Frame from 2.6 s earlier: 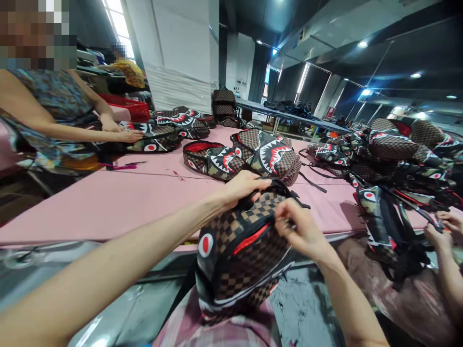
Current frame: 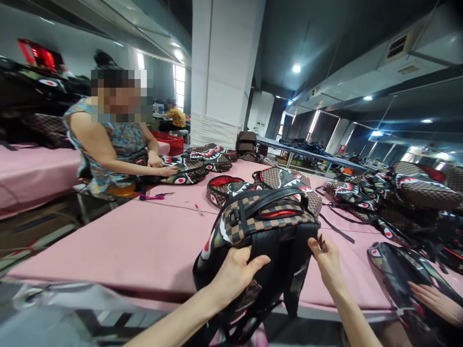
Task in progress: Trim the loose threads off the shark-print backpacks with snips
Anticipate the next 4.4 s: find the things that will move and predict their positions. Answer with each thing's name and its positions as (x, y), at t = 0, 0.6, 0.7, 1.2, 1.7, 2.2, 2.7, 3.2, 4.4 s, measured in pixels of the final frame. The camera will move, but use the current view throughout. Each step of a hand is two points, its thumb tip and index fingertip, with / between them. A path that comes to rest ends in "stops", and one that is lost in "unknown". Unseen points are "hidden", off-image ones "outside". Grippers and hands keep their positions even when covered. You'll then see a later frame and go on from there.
checkered shark-print backpack: (255, 253) (256, 257) (256, 258) (248, 252) (262, 262) (279, 318) (249, 322) (250, 316) (251, 328)
small black thread snips: (320, 242) (325, 253) (325, 253) (278, 276) (292, 279) (336, 230) (285, 280) (289, 283) outside
left hand: (266, 254)/(266, 259) (269, 276)/(262, 290) (269, 276)/(264, 289) (222, 242)/(217, 247) (234, 246)/(226, 249) (269, 216)/(273, 217) (244, 294)/(250, 296) (241, 307)/(250, 313) (215, 340)/outside
right hand: (308, 237)/(315, 249) (312, 249)/(312, 254) (312, 248)/(314, 255) (273, 261)/(276, 276) (285, 264)/(289, 278) (323, 224)/(319, 235) (277, 279)/(279, 287) (281, 276)/(278, 284) outside

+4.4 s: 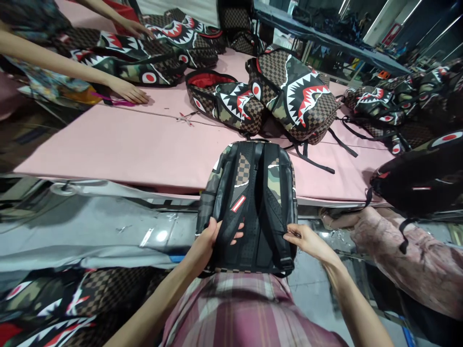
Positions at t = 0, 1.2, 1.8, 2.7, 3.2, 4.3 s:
checkered shark-print backpack: (250, 209) (254, 193) (256, 167) (256, 172) (260, 179) (251, 193)
small black thread snips: (293, 234) (310, 174) (311, 172) (308, 172) (309, 174) hidden
left hand: (218, 214)/(240, 220) (229, 156)/(218, 146) (285, 118)/(285, 124) (283, 121)/(281, 120) (215, 134)/(214, 125) (211, 123)/(215, 129)
right hand: (285, 235)/(296, 239) (300, 171)/(300, 166) (303, 171)/(302, 173) (305, 169)/(294, 174) (302, 172)/(295, 177) unknown

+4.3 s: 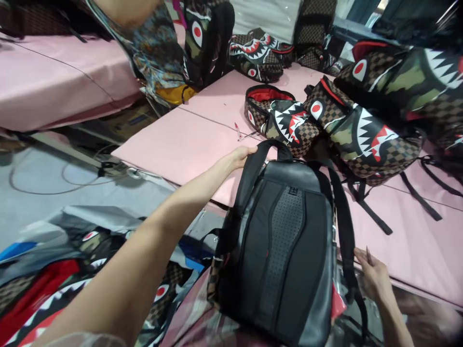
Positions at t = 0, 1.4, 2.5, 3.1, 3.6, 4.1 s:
checkered shark-print backpack: (281, 241) (281, 250) (277, 242) (276, 242) (277, 244) (284, 256)
small black thread snips: hidden (319, 261) hidden hidden (299, 201) (325, 270)
left hand: (260, 149)/(261, 155) (290, 216)/(284, 220) (283, 208)/(284, 212) (283, 208)/(283, 212) (281, 197)/(282, 197) (272, 331)/(289, 319)

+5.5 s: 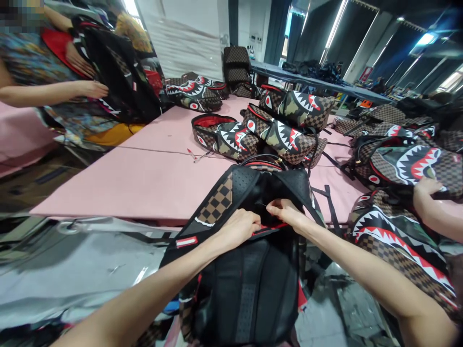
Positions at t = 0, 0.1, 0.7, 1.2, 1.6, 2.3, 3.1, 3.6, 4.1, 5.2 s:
checkered shark-print backpack: (247, 255) (248, 253) (246, 251) (246, 244) (243, 237) (236, 241) (235, 239) (237, 238) (237, 237) (237, 228)
small black thread snips: hidden hidden hidden hidden (273, 243) (245, 221) (216, 223) (221, 218) (218, 218) (289, 322)
left hand: (258, 224)/(256, 232) (254, 221)/(252, 231) (246, 217)/(244, 223) (235, 203)/(244, 200) (199, 253)/(188, 240) (211, 223)/(212, 225) (205, 226)/(209, 227) (211, 217)/(213, 220) unknown
right hand: (267, 208)/(268, 211) (269, 212)/(270, 214) (263, 219)/(264, 220) (263, 202)/(263, 202) (267, 239)/(268, 237) (239, 222)/(241, 219) (218, 224)/(219, 226) (224, 221)/(227, 220) (220, 219)/(222, 219) (277, 311)/(275, 319)

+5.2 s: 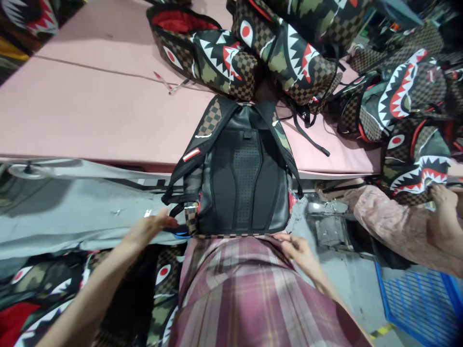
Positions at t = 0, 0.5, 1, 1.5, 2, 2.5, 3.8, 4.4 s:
checkered shark-print backpack: (240, 172) (267, 176) (257, 178) (267, 175) (267, 171) (265, 172) stops
small black thread snips: (293, 243) (261, 239) (275, 242) (325, 229) (326, 222) (263, 232) (262, 243) (249, 238)
right hand: (284, 237)/(280, 241) (253, 239)/(259, 236) (281, 240)/(274, 234) (316, 222)/(313, 226) (317, 218)/(315, 226) (271, 230)/(263, 226) (259, 245)/(262, 239) (254, 238)/(258, 240)

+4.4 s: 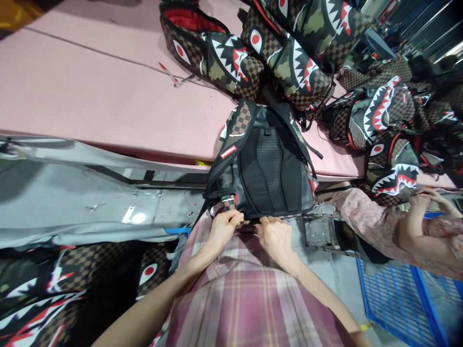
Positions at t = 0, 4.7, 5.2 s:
small black thread snips: (253, 226) (314, 186) (320, 225)
right hand: (258, 225)/(261, 228) (304, 182)/(301, 177) (312, 219)/(308, 216)

